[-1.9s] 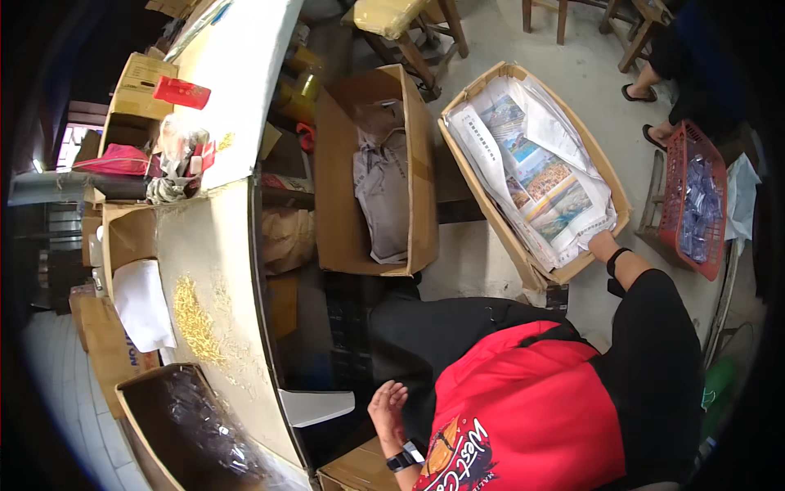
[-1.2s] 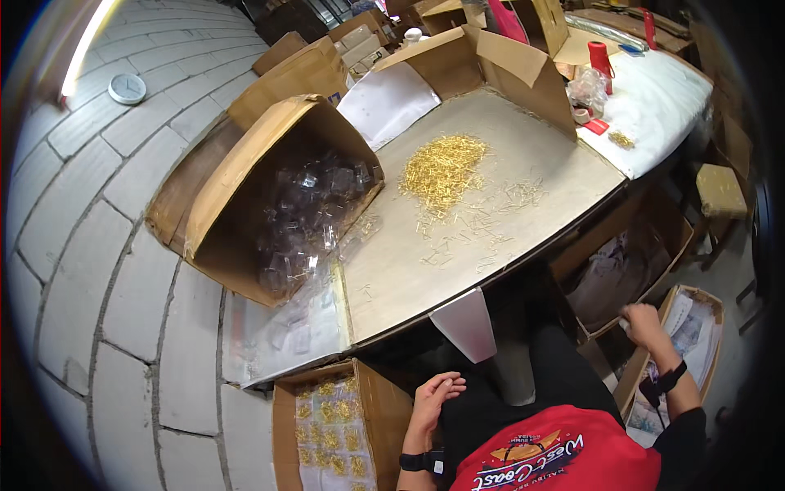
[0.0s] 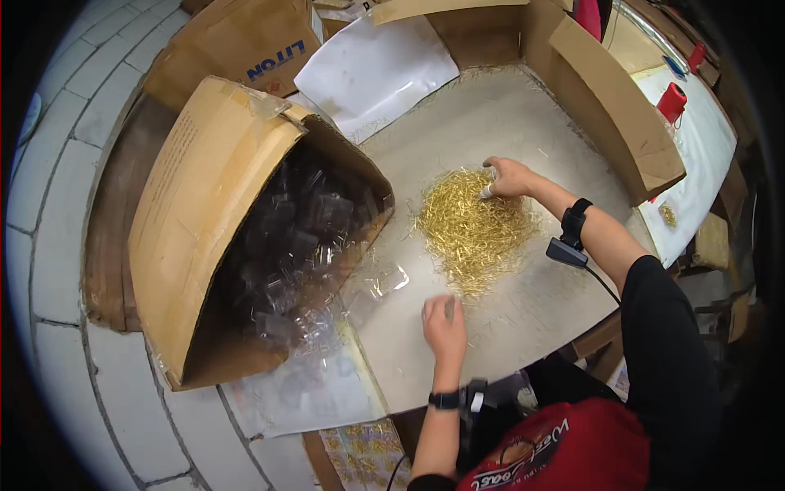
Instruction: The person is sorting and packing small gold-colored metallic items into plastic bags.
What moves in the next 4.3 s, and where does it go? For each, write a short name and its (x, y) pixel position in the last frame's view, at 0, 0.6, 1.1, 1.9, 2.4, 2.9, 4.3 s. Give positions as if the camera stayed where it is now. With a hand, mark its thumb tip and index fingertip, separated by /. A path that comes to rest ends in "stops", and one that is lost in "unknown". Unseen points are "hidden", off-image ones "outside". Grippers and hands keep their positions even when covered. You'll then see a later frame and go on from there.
tangled clump of gold pins: (473, 223) (496, 194) (510, 149) (487, 126) (464, 146) (479, 162) (453, 248)
left hand: (457, 303)/(451, 299) (439, 278)/(435, 277) (398, 291)/(377, 279) (376, 386)/(351, 390) unknown
right hand: (483, 197)/(486, 164) (527, 190)/(530, 161) (543, 142)/(525, 140) (511, 106)/(507, 102) (486, 117)/(481, 120) (510, 131)/(489, 132) (483, 232)/(477, 226)

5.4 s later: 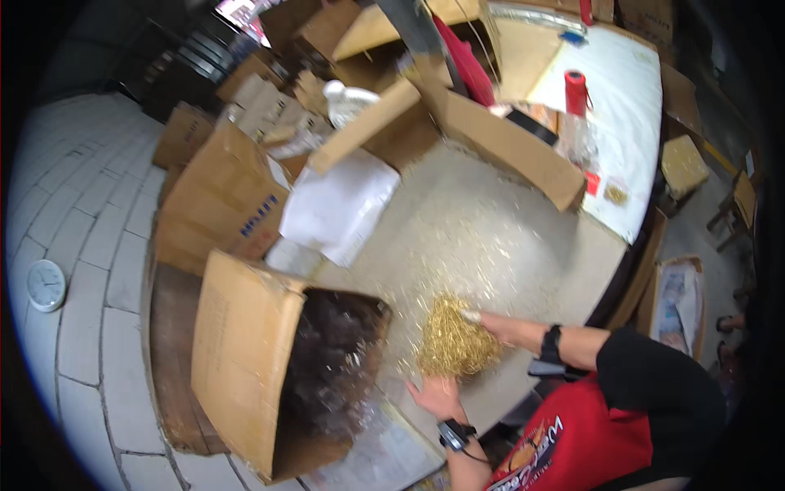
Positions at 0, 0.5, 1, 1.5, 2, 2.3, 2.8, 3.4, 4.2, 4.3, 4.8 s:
tangled clump of gold pins: (455, 340) (468, 323) (475, 318) (477, 316) (477, 301) (469, 257) (483, 237) (487, 242) (490, 246) (481, 240) (453, 217)
left hand: (403, 383)/(420, 358) (433, 353)/(451, 334) (436, 356)/(452, 333) (435, 347)/(455, 324) (442, 347)/(457, 324) (415, 400)/(419, 388) (421, 422)/(402, 424) stops
right hand: (459, 312)/(446, 323) (478, 290)/(466, 303) (487, 289)/(472, 300) (487, 284)/(474, 296) (497, 262)/(480, 273) (502, 215)/(489, 222) (516, 185)/(504, 180) (520, 180)/(512, 171) (520, 180)/(512, 170) (512, 174)/(504, 165) (473, 156)/(466, 146)

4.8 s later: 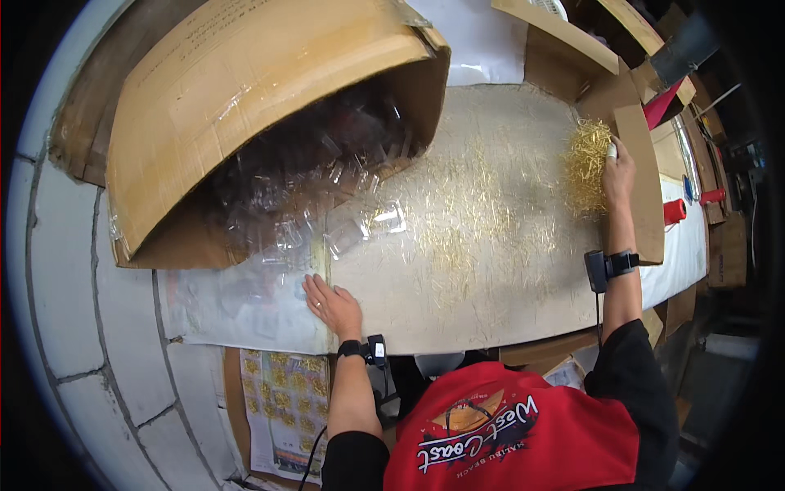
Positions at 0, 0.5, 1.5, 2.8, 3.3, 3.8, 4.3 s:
tangled clump of gold pins: (589, 164) (525, 107) (554, 110) (571, 103) (549, 110) stops
clear plastic clamshell case: (367, 228) (367, 228) (367, 228) (367, 228) (367, 228) (367, 228) (338, 255)
left hand: (336, 289)/(316, 276) (336, 291)/(315, 278) (337, 291)/(316, 277) (348, 285)/(326, 271) (342, 291)/(317, 278) (351, 284)/(329, 270) (285, 335)/(262, 326)
right hand: (612, 148)/(611, 137) (549, 88)/(545, 77) (575, 105)/(573, 100) (591, 115)/(592, 110) (540, 151)/(539, 143) (297, 226)/(289, 212) (352, 246)/(357, 241)

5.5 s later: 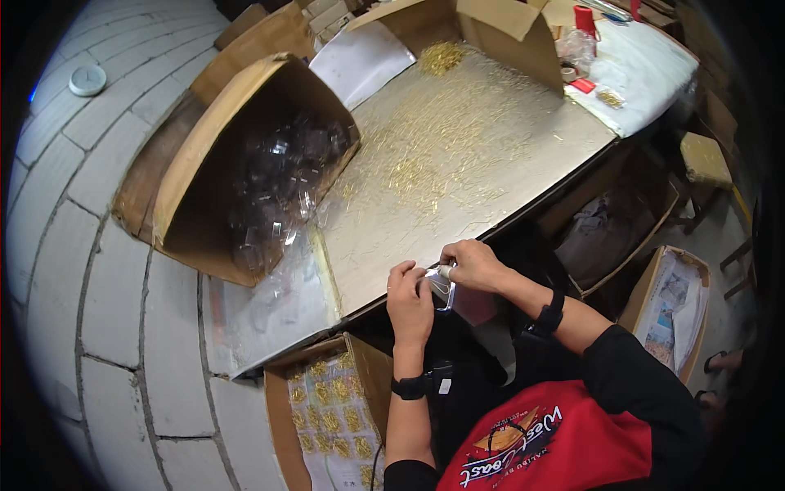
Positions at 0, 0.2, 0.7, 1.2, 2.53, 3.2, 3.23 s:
clear plastic clamshell case: (438, 285) (450, 286) (418, 315) (451, 352) (487, 331) (495, 334) (495, 334)
left hand: (422, 278)/(420, 269) (434, 289)/(412, 271) (402, 319)/(410, 311) (434, 350)/(442, 342) (466, 315)/(482, 313) (476, 326)/(490, 322) (475, 326)/(490, 322)
right hand: (447, 269)/(447, 263) (463, 268)/(462, 261) (501, 236)/(502, 220) (522, 149)/(534, 128) (459, 277)/(445, 247) (505, 287)/(484, 277) (507, 294)/(486, 285)

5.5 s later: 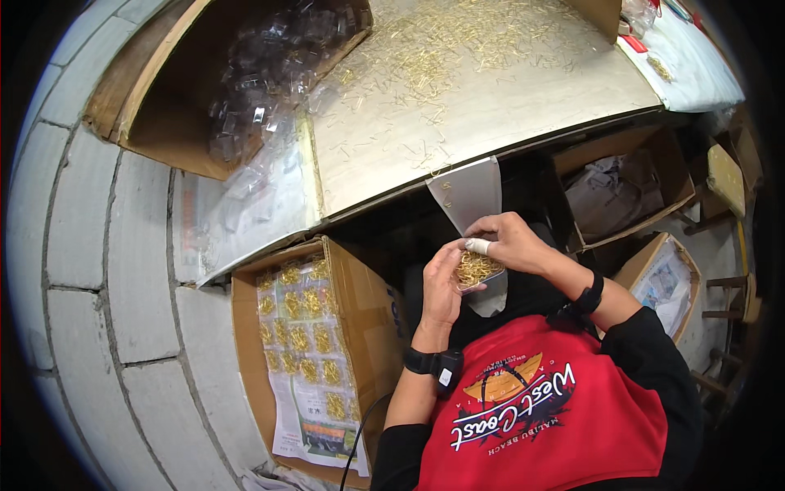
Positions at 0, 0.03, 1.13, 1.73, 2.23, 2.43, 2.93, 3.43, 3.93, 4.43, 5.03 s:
clear plastic clamshell case: (475, 266) (473, 266) (455, 263) (439, 286) (297, 395) (315, 398) stops
clear plastic clamshell case: hidden hidden hidden hidden hidden hidden (249, 185) (249, 185) (247, 192) (461, 216) (463, 268)
left hand: (454, 251)/(468, 241) (453, 251)/(467, 241) (439, 265)/(443, 244) (396, 300)/(411, 277) (281, 402)/(286, 395) (302, 406)/(304, 401) (281, 331)/(279, 316) (384, 149)/(347, 143) (273, 203)/(246, 204) (411, 204)/(437, 202) (429, 258)/(445, 259)
right hand: (477, 239)/(471, 230) (475, 241)/(470, 234) (483, 265)/(464, 236) (481, 288)/(461, 268) (475, 265)/(458, 258) (450, 275)/(430, 268) (480, 251)/(469, 240) (480, 159)/(467, 140) (518, 171)/(508, 155) (452, 213)/(440, 184) (508, 189)/(501, 175)

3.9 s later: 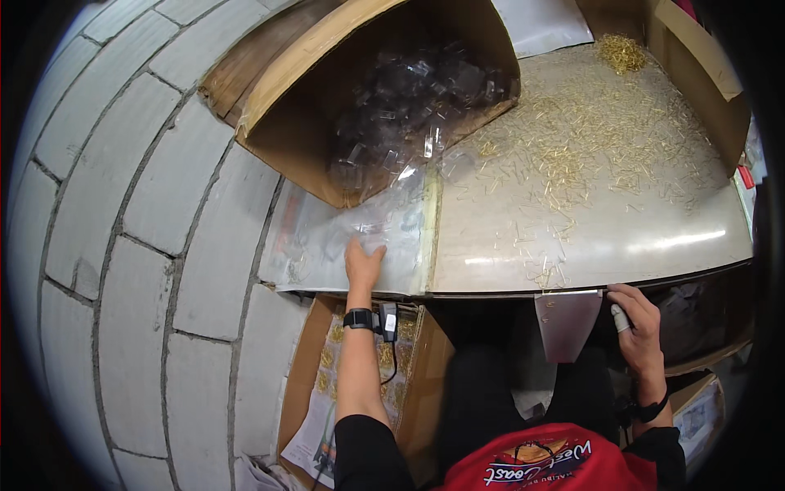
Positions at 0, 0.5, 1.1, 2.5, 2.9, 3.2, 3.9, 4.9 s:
clear plastic clamshell case: (365, 228) (558, 350) (535, 374) (562, 370) stops
left hand: (385, 244)/(358, 233) (518, 312)/(539, 312) (509, 351)/(522, 354) (550, 343)/(562, 349) (549, 348)/(563, 351) (544, 344)/(560, 350) (551, 349)/(566, 350) (549, 348)/(566, 353)
right hand: (617, 309)/(615, 294) (550, 333)/(550, 304) (602, 321)/(602, 305) (591, 292)/(583, 266) (579, 304)/(575, 275) (581, 255)/(580, 225) (593, 271)/(582, 238) (605, 305)/(601, 290)

